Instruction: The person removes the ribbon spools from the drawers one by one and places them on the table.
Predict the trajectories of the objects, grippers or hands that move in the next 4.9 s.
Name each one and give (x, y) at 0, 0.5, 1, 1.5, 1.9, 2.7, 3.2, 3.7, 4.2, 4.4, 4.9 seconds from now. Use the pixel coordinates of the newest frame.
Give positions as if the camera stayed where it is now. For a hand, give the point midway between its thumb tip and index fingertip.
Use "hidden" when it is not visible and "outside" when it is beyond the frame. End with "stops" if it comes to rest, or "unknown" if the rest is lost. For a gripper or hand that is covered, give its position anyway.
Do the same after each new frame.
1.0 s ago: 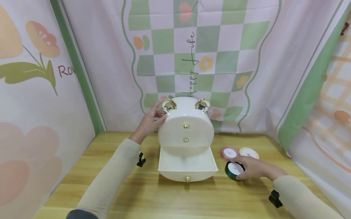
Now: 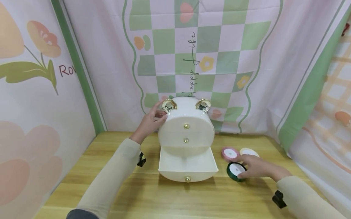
right hand: (243, 169) (242, 165) (234, 159) (225, 159) (218, 162) (208, 171) (203, 177) (201, 182) (198, 183) (196, 184) (194, 182)

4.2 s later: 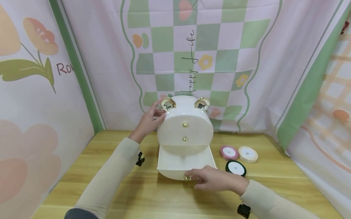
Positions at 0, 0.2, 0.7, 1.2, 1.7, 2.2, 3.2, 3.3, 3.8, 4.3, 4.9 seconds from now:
white drawer with gold knob: (186, 165) (186, 165) (187, 166) (186, 163) (186, 160) (185, 158) (185, 153) (185, 153) stops
right hand: (197, 182) (195, 182) (192, 181) (193, 176) (193, 172) (192, 166) (191, 158) (191, 158) (190, 155) stops

